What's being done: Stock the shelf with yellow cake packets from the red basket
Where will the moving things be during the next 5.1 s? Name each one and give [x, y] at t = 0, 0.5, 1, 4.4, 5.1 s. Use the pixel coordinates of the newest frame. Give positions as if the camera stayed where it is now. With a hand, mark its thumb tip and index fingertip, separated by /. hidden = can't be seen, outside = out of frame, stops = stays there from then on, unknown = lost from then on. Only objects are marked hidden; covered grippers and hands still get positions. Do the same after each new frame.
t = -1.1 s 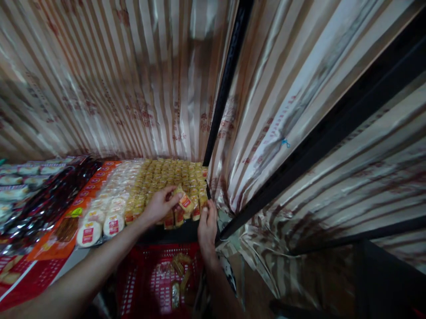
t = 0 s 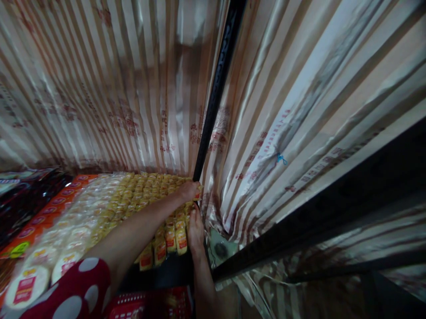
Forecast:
yellow cake packet: hidden hidden hidden outside [156, 299]
left hand: [198, 191]/[200, 189] [198, 197]/[198, 196] [199, 191]/[199, 192] outside/[132, 316] [158, 294]/[160, 270]

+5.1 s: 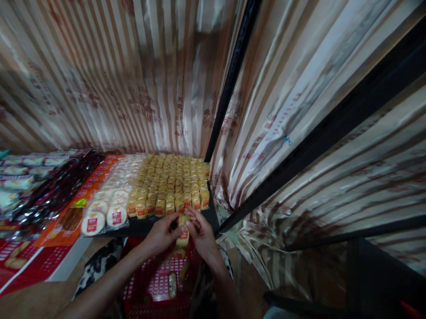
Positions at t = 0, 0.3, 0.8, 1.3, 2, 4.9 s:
yellow cake packet: [183, 232] [189, 212] [205, 171] [209, 171] hidden hidden
left hand: [185, 228]/[184, 218] [190, 208]/[188, 205] [205, 171]/[204, 166] [211, 172]/[210, 168] [212, 172]/[213, 175] [163, 266]/[165, 256]
right hand: [186, 222]/[186, 208] [199, 204]/[197, 196] [207, 188]/[208, 184] stops

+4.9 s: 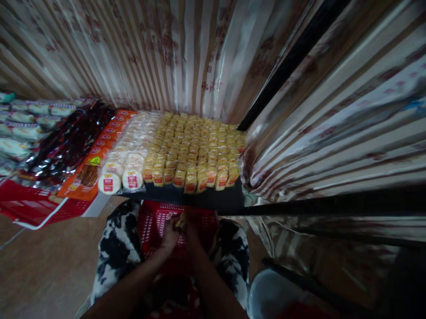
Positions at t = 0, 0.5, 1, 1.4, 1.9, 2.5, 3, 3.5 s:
yellow cake packet: [180, 223] [186, 230] [200, 223] [211, 216] [219, 193] [251, 144] [253, 150] hidden
left hand: [178, 227]/[181, 219] [181, 233]/[186, 222] [188, 233]/[190, 224] [196, 210]/[197, 208] [219, 199]/[209, 191] [252, 143]/[256, 137] [250, 153]/[251, 153] [250, 148]/[253, 151]

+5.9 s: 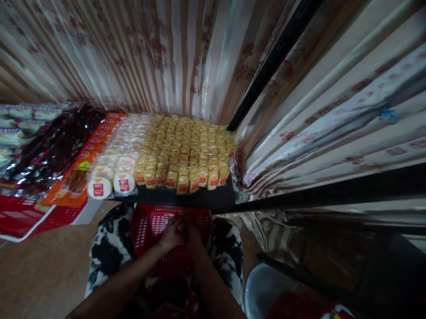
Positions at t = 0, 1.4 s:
yellow cake packet: [181, 229] [203, 202]
right hand: [187, 217]/[184, 220] [222, 196]/[223, 182]

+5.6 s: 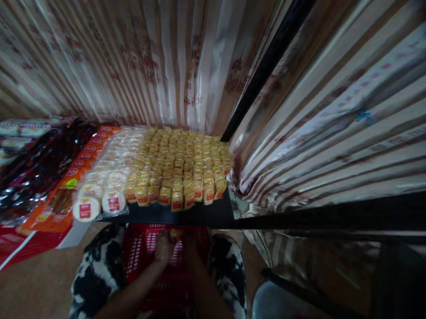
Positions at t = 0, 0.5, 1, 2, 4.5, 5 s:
yellow cake packet: [175, 235] [188, 241] [228, 193] [234, 165] hidden hidden
left hand: [172, 238]/[173, 233] [187, 247]/[190, 241] [225, 195]/[228, 185] [237, 170]/[236, 172] unknown

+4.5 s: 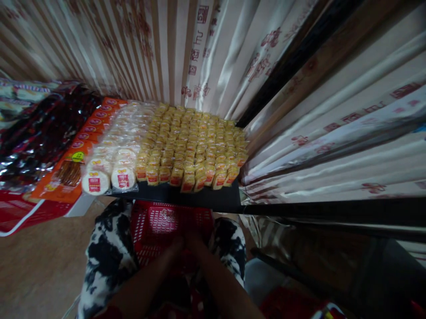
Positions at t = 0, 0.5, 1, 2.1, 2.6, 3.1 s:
yellow cake packet: hidden hidden [198, 235] [256, 163] [249, 168] [248, 169]

